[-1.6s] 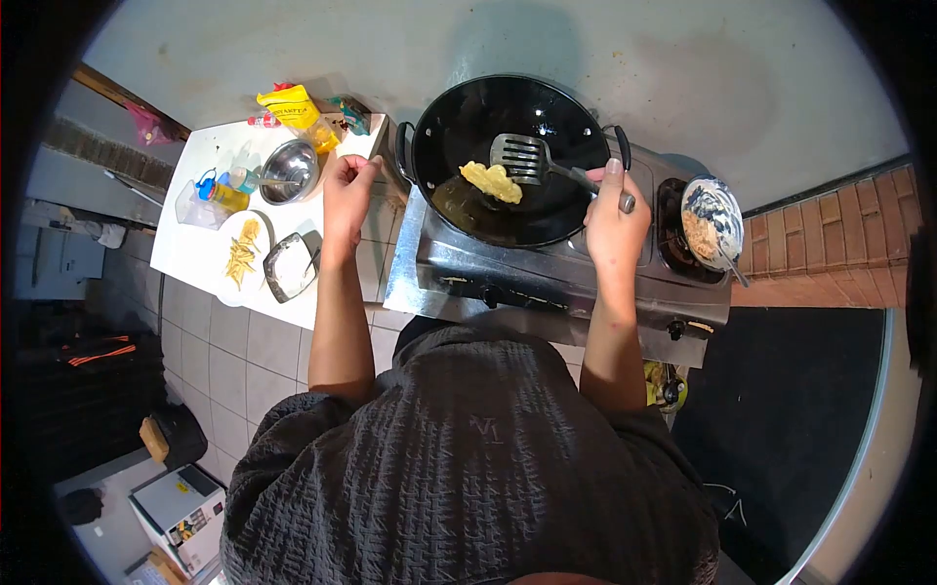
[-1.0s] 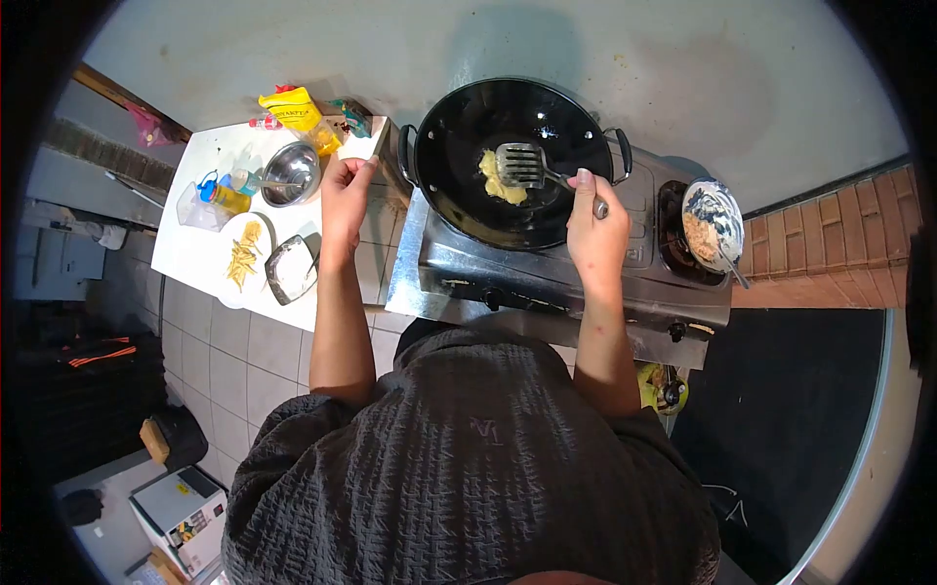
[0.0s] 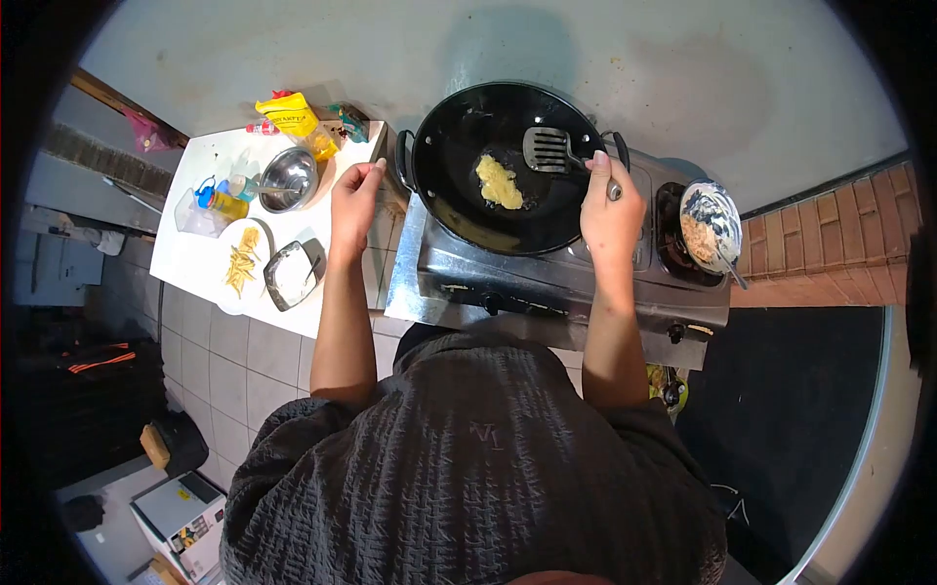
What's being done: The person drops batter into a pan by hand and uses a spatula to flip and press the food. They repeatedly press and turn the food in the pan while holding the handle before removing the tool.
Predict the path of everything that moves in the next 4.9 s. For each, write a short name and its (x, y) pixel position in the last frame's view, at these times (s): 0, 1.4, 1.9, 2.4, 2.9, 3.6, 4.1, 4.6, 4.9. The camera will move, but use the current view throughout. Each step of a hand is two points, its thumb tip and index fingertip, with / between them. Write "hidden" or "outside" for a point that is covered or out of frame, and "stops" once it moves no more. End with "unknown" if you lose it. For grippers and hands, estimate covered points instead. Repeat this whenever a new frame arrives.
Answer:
slotted metal spatula: (572, 159) (529, 177) (534, 177) (540, 162) (543, 164) (539, 172) (529, 165) (562, 160) (535, 166)
left hand: (381, 160)/(383, 169) (363, 153)/(367, 163) (361, 155)/(365, 165) (374, 157)/(377, 167) (375, 160)/(377, 168) (370, 165)/(373, 176) stops
right hand: (601, 152)/(593, 158) (549, 181)/(555, 184) (555, 179)/(562, 180) (559, 165)/(564, 170) (564, 162)/(567, 169) (565, 168)/(567, 174) (552, 170)/(556, 171) (598, 160)/(596, 163) (563, 166)/(565, 171)

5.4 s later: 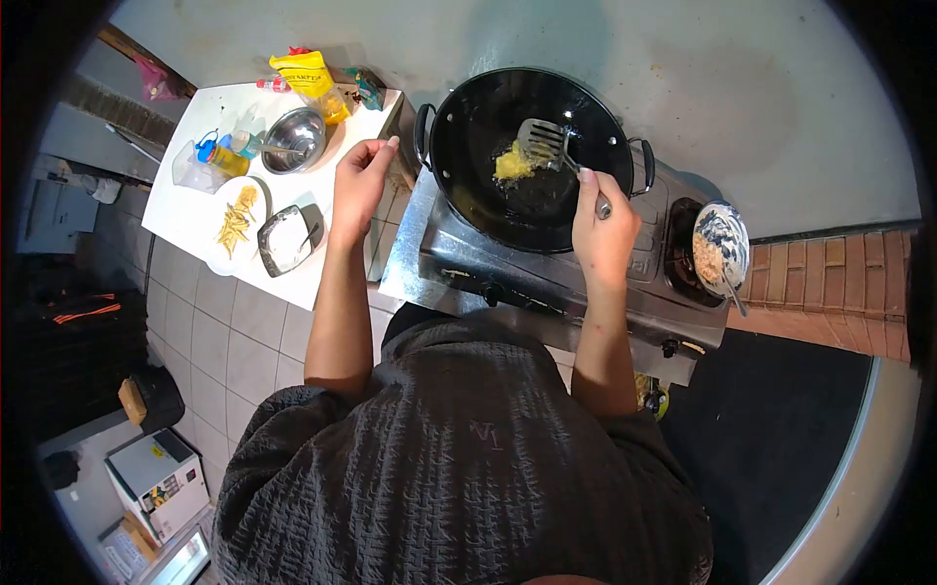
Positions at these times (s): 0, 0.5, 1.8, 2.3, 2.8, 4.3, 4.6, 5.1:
slotted metal spatula: (565, 159) (605, 169) (562, 165) (564, 158) (572, 158) (573, 156) (571, 155) (559, 162)
right hand: (589, 169)/(590, 175) (643, 161)/(636, 166) (588, 154)/(588, 166) (588, 153)/(592, 167) (590, 153)/(595, 167) (591, 152)/(592, 165) (587, 152)/(590, 164) (577, 154)/(580, 163)

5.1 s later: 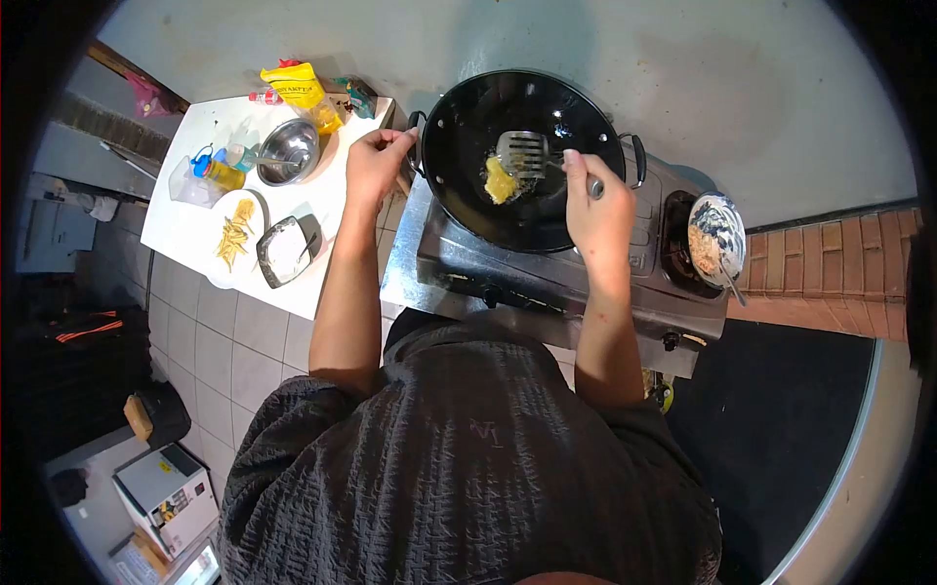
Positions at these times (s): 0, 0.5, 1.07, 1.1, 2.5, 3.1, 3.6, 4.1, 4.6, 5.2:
slotted metal spatula: (549, 162) (575, 144) (571, 171) (570, 172) (563, 179) (573, 174) (562, 170) (555, 168) (571, 161) (562, 161)
left hand: (414, 127)/(406, 139) (415, 129)/(408, 139) (413, 131)/(408, 143) (411, 130)/(407, 143) (396, 133)/(396, 145) (390, 137)/(392, 147) stops
right hand: (567, 153)/(570, 162) (597, 147)/(596, 151) (622, 153)/(608, 168) (623, 154)/(608, 169) (601, 180)/(596, 188) (601, 176)/(599, 181) (577, 178)/(580, 182) (579, 177)/(578, 178) (604, 175)/(600, 177) (579, 179)/(581, 177)

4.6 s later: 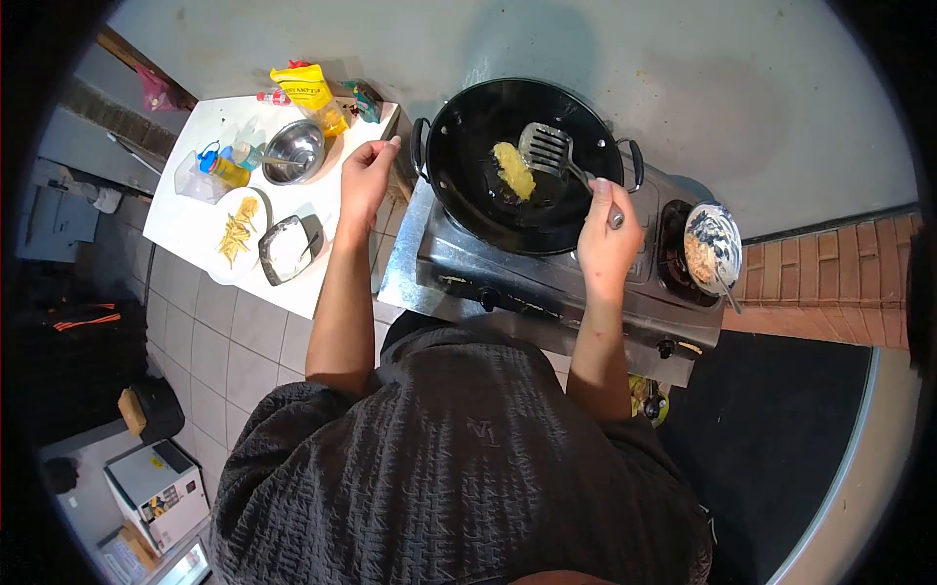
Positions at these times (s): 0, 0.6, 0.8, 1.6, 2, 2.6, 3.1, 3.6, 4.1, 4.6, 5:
slotted metal spatula: (570, 165) (561, 166) (554, 167) (557, 163) (578, 153) (571, 181) (550, 187) (570, 184) (569, 186) (571, 180) (558, 175)
yellow batter fritter: (514, 170) (523, 170) (518, 174) (519, 168) (518, 166) (513, 173) (490, 184) (523, 171) (513, 178) stops
right hand: (600, 179)/(597, 182) (576, 183)/(578, 182) (568, 181)/(570, 180) (570, 180)/(574, 175) (595, 171)/(598, 169) (613, 162)/(603, 175) (590, 195)/(589, 195) (592, 196)/(591, 195) (591, 201)/(589, 199) (584, 194)/(585, 195) (579, 190)/(580, 191)

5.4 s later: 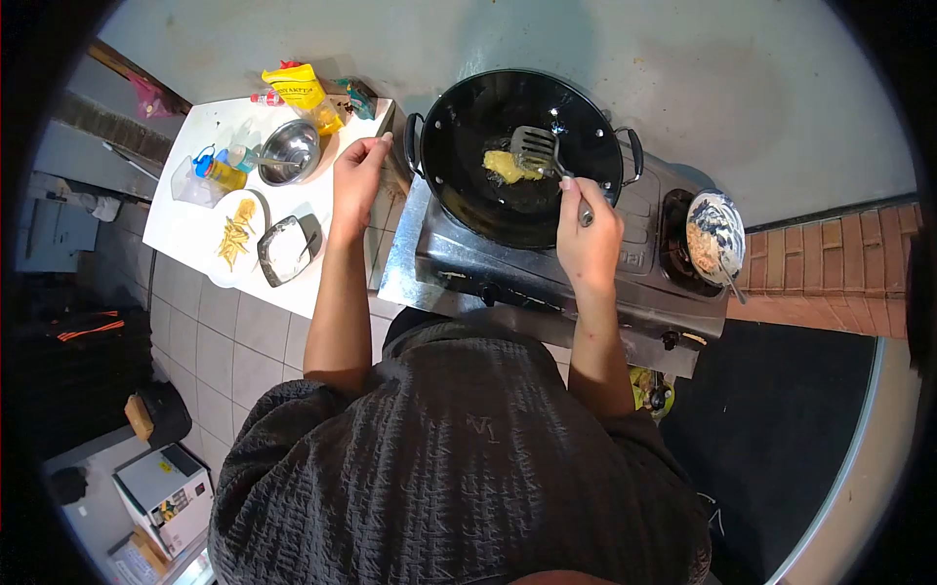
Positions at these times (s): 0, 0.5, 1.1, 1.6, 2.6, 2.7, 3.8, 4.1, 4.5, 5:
right hand: (574, 178)/(573, 181) (579, 175)/(579, 177) (590, 168)/(589, 171) (578, 167)/(578, 170) (564, 162)/(566, 165) (571, 165)/(572, 173) (568, 162)/(570, 168) (574, 163)/(576, 170) (566, 165)/(568, 168) (580, 168)/(581, 169)

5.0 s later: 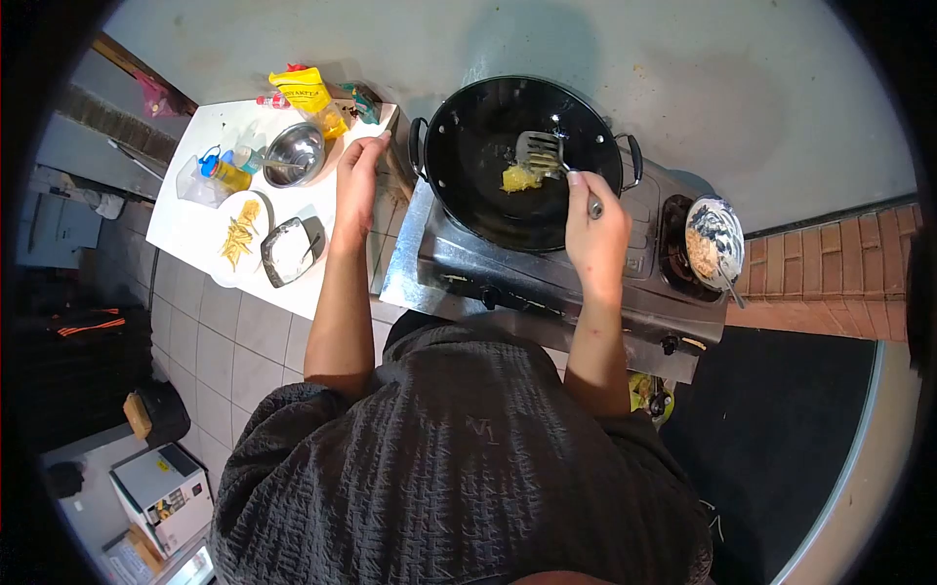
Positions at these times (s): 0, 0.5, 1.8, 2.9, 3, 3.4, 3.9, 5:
slotted metal spatula: (561, 165) (588, 154) (589, 166) (559, 162) (561, 165) (554, 166) (578, 160) (590, 159)
yellow batter fritter: (527, 174) (516, 172) (516, 172) (498, 167) (499, 167) (501, 167) (511, 167) (511, 167)
left hand: (383, 131)/(387, 145) (374, 134)/(381, 158) (379, 134)/(384, 159) (369, 140)/(376, 160) (371, 140)/(377, 160) (375, 139)/(381, 159) (382, 137)/(387, 158) (423, 131)/(410, 152)
right hand: (580, 172)/(581, 173) (603, 152)/(604, 155) (613, 125)/(615, 150) (595, 146)/(592, 156) (597, 149)/(596, 161) (590, 157)/(589, 166) (606, 158)/(608, 164) (612, 159)/(614, 167)

